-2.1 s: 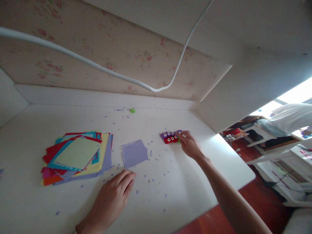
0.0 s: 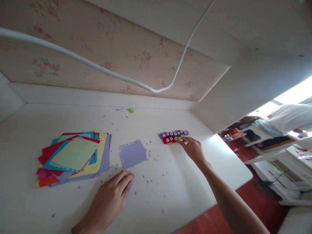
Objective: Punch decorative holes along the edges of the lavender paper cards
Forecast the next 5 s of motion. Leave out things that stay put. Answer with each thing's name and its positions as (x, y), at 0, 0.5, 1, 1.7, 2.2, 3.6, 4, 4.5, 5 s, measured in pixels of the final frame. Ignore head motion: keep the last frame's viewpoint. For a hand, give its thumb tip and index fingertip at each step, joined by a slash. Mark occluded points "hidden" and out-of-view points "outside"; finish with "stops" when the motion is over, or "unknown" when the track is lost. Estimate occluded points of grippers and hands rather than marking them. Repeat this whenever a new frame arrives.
green craft punch: (131, 110) (131, 110) (131, 110) (131, 110) (131, 110) (131, 110) (131, 110) (128, 112) (124, 155)
left hand: (131, 182)/(136, 176) (131, 182)/(136, 177) (132, 182)/(136, 178) (132, 182)/(136, 179) (132, 182)/(136, 179) (131, 182)/(136, 179) (128, 181)/(135, 181) (127, 180)/(133, 182) (115, 167)/(117, 158)
right hand: (180, 140)/(180, 139) (178, 147)/(175, 142) (183, 144)/(181, 141) (184, 136)/(183, 136) (192, 138)/(191, 137) (156, 120)/(154, 117) (134, 114)/(136, 106) (126, 113)/(127, 111) (128, 157)/(126, 137)

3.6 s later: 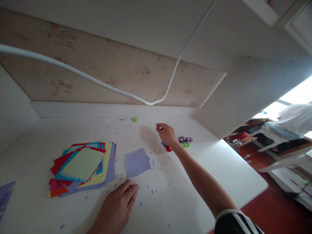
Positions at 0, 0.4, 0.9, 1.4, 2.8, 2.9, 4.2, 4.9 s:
small lavender paper card: (137, 162) (137, 162) (137, 162) (137, 162) (141, 157) (139, 159) stops
green craft punch: (135, 120) (135, 120) (131, 121) (129, 164) (122, 175) stops
left hand: (136, 192)/(141, 188) (133, 190)/(139, 191) (132, 190)/(137, 192) (121, 176)/(122, 167) (121, 181)/(122, 171) stops
right hand: (159, 128)/(156, 125) (138, 123)/(138, 115) (130, 122)/(130, 120) (133, 166)/(130, 146) (146, 161)/(148, 165) (145, 161)/(148, 165) (144, 163)/(145, 167) (144, 162)/(145, 166)

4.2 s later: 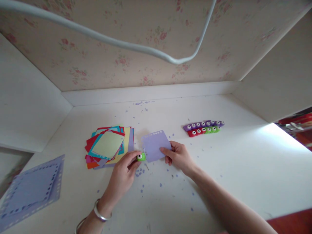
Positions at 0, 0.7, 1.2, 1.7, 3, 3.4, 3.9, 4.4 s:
green craft punch: (141, 157) (142, 158) (142, 158) (144, 159) (146, 158) (146, 160) (142, 160) (139, 164)
left hand: (139, 161)/(141, 153) (139, 161)/(141, 154) (140, 162)/(142, 155) (143, 163)/(145, 155) (149, 157)/(146, 156) (148, 158)/(147, 157) (145, 159)/(144, 157) (139, 170)/(138, 161)
right hand: (162, 148)/(164, 152) (162, 148)/(164, 152) (161, 149)/(163, 153) (160, 151)/(161, 155) (160, 152)/(162, 157) (160, 152)/(161, 156) (161, 151)/(163, 155) (164, 149)/(164, 144)

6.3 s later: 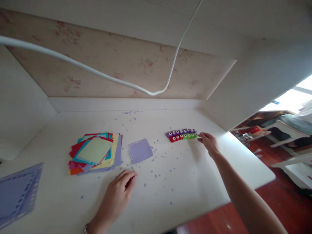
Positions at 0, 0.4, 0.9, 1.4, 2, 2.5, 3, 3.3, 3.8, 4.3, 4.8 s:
small lavender paper card: (140, 151) (140, 151) (140, 151) (140, 151) (141, 150) (124, 145) (131, 152) (131, 152) (132, 153) (130, 153) (134, 160)
row of red craft punches: (175, 138) (175, 138) (175, 138) (175, 138) (175, 138) (175, 138) (176, 139) (175, 139) (171, 143) (141, 135) (125, 116)
left hand: (135, 179)/(138, 176) (133, 179)/(138, 178) (133, 180)/(139, 180) (134, 180)/(139, 180) (141, 173)/(144, 168) (126, 160)/(127, 149) (126, 169)/(131, 161) (124, 171)/(130, 163) (125, 172)/(131, 164) (124, 171)/(131, 164) (126, 178)/(134, 175)
right hand: (200, 134)/(199, 134) (187, 145)/(187, 145) (165, 157)/(161, 155) (158, 176)/(152, 174) (157, 204)/(145, 205) (154, 152)/(151, 151) (171, 140)/(178, 133) (171, 141)/(177, 135) (167, 144)/(171, 139) (138, 137)/(141, 132) (123, 116)/(129, 112)

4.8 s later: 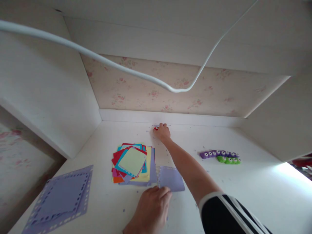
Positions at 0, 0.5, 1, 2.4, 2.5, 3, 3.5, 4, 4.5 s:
small lavender paper card: (170, 179) (170, 177) (172, 179) (173, 180) (173, 180) (172, 180) (170, 189) (167, 183) (165, 182)
green craft punch: (238, 161) (238, 161) (238, 161) (237, 162) (238, 163) (213, 170) (180, 153) (175, 131) (173, 127)
green craft punch: (221, 159) (221, 159) (221, 159) (222, 161) (223, 161) (200, 174) (171, 156) (169, 131) (166, 127)
row of green craft punches: (229, 161) (229, 161) (229, 161) (230, 162) (230, 163) (206, 172) (175, 155) (171, 131) (169, 127)
left hand: (166, 199)/(174, 197) (164, 199)/(172, 196) (165, 200)/(174, 199) (167, 200)/(174, 200) (167, 200)/(174, 200) (167, 201)/(174, 202) (166, 211)/(169, 217) (164, 209)/(168, 210) (162, 206)/(166, 206)
right hand: (156, 128)/(160, 125) (153, 126)/(159, 123) (228, 163)/(242, 158) (223, 160)/(238, 154) (222, 161)/(238, 155) (202, 176)/(212, 162) (173, 159)/(180, 146) (167, 133)/(176, 128) (165, 128)/(176, 124)

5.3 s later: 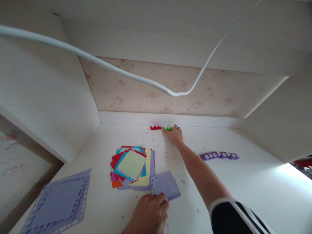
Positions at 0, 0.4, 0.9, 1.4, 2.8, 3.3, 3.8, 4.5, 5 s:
row of purple craft punches: (209, 156) (209, 156) (209, 156) (209, 156) (209, 155) (207, 155) (190, 153) (154, 133) (156, 130)
left hand: (162, 212)/(167, 212) (162, 213)/(167, 211) (162, 214)/(167, 211) (162, 213)/(167, 210) (169, 210)/(178, 207) (170, 210)/(177, 211) (169, 211)/(176, 213) (165, 219)/(172, 216) (165, 217)/(173, 214)
right hand: (165, 129)/(175, 125) (165, 129)/(174, 125) (170, 132)/(173, 125) (169, 129)/(172, 125) (209, 161)/(216, 153) (206, 159)/(211, 149) (189, 156)/(193, 148) (152, 134)/(158, 129) (156, 133)/(163, 127)

